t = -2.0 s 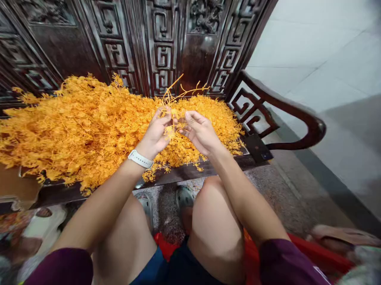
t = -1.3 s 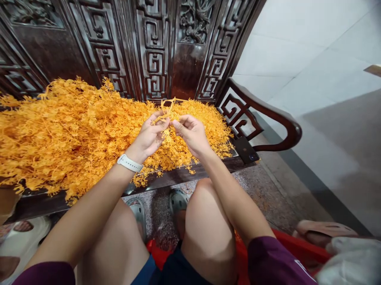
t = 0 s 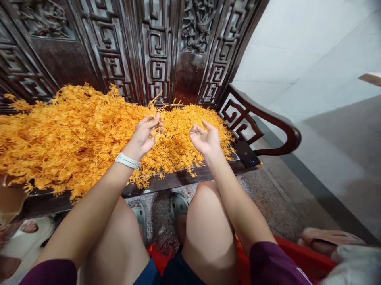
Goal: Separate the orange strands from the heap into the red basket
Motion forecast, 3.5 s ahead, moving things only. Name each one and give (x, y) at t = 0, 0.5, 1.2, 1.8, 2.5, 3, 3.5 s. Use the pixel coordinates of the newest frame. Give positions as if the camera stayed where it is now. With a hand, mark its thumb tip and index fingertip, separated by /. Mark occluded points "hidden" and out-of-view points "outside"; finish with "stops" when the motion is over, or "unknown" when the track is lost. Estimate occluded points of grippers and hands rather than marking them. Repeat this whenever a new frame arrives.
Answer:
orange plastic branching sprig: (158, 111) (170, 122) (135, 101) (151, 104) (137, 104) (150, 108) (156, 109)
left hand: (161, 114)/(157, 116) (174, 127)/(170, 123) (139, 104)/(138, 100) (164, 122)/(151, 117) (145, 112)/(134, 109) (157, 121)/(147, 113) (159, 127)/(159, 125)
right hand: (202, 114)/(201, 119) (174, 123)/(179, 128) (191, 113)/(192, 121) (157, 132)/(164, 141) (191, 112)/(187, 121) (127, 214)/(132, 209) (198, 112)/(192, 118)

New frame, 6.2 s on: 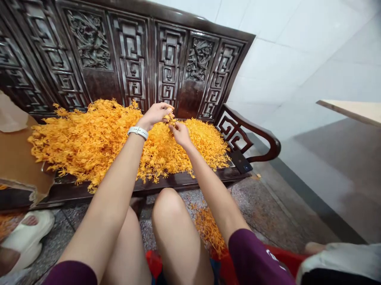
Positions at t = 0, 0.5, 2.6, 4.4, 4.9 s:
orange plastic leafy sprig: (170, 120) (169, 139) (167, 107) hidden (175, 109)
left hand: (172, 109)/(173, 109) (175, 144)/(169, 140) (172, 106)/(174, 108) unknown
right hand: (168, 124)/(172, 127) (195, 119)/(195, 123) (168, 178)/(171, 178) (189, 130)/(188, 130) (182, 135)/(183, 138)

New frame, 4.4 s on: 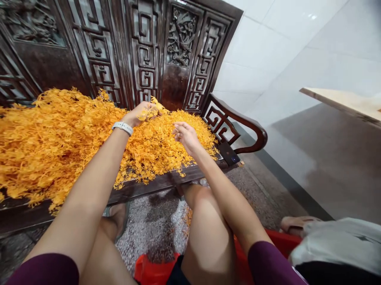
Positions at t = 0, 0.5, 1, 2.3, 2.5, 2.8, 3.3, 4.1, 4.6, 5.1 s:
orange plastic leafy sprig: hidden (156, 101) (145, 108) (178, 126) (175, 126) (176, 127) (176, 121) (161, 110) (174, 128) (171, 119)
right hand: (174, 126)/(173, 127) (166, 134)/(168, 137) (149, 249)/(152, 251) (184, 131)/(186, 124) (179, 131)/(183, 124) (175, 126)/(178, 128) (174, 121)/(174, 134) (179, 128)/(177, 133) (176, 129)/(176, 132) (161, 148)/(165, 150)

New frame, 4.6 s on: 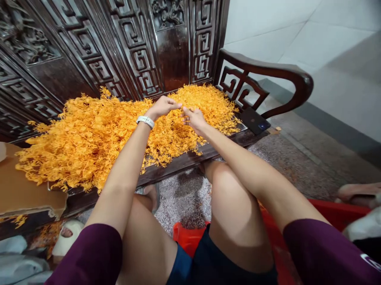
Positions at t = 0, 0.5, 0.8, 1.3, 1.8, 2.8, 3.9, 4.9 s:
orange plastic leafy sprig: (180, 106) (175, 97) (158, 96) (165, 98) (165, 99) (151, 90) (173, 106) (147, 100)
left hand: (183, 106)/(173, 111) (173, 94)/(171, 98) (160, 93)/(158, 100) (168, 99)/(164, 103) (169, 100)/(164, 105) (149, 88)/(148, 95) (176, 108)/(167, 116) (147, 92)/(145, 102)
right hand: (183, 107)/(183, 110) (167, 130)/(172, 131) (156, 192)/(157, 183) (175, 108)/(180, 109) (176, 108)/(179, 112) (176, 206)/(177, 204) (176, 101)/(180, 109) (168, 107)/(169, 111)

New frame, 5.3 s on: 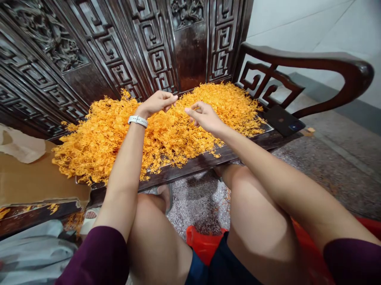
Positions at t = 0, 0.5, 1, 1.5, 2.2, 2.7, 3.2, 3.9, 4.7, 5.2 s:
orange plastic leafy sprig: (178, 100) (167, 102) (178, 90) (186, 97) (177, 85) (191, 96) (182, 84) (155, 85) (158, 80) (150, 82)
left hand: (180, 97)/(173, 107) (166, 95)/(165, 104) (177, 84)/(173, 96) (196, 81)/(187, 95) (175, 78)/(175, 88) (197, 84)/(193, 94) (183, 79)/(178, 90) (154, 76)/(154, 91) (152, 72)/(159, 87) (145, 78)/(150, 87)
right hand: (182, 108)/(191, 112) (189, 220)/(193, 203) (180, 112)/(186, 112) (187, 106)/(189, 110) (195, 95)/(184, 110) (188, 104)/(189, 114) (187, 112)/(191, 121) (166, 102)/(163, 116) (165, 153)/(172, 154) (175, 113)/(178, 119)

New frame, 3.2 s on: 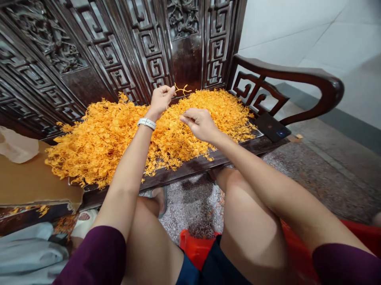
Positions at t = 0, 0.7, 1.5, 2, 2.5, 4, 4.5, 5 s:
orange plastic leafy sprig: (178, 90) (152, 90) (155, 86) (147, 87) (174, 98) (171, 97) (134, 75) (171, 70)
left hand: (179, 86)/(174, 95) (151, 82)/(152, 95) (150, 78)/(156, 92) (142, 83)/(147, 92) (181, 88)/(179, 103) (175, 97)/(169, 101) (137, 62)/(143, 76) (176, 54)/(181, 77)
right hand: (181, 117)/(185, 125) (161, 107)/(158, 121) (159, 155)/(165, 156) (170, 118)/(173, 123) (186, 109)/(187, 113) (174, 175)/(182, 175) (180, 119)/(180, 119) (172, 113)/(178, 106)

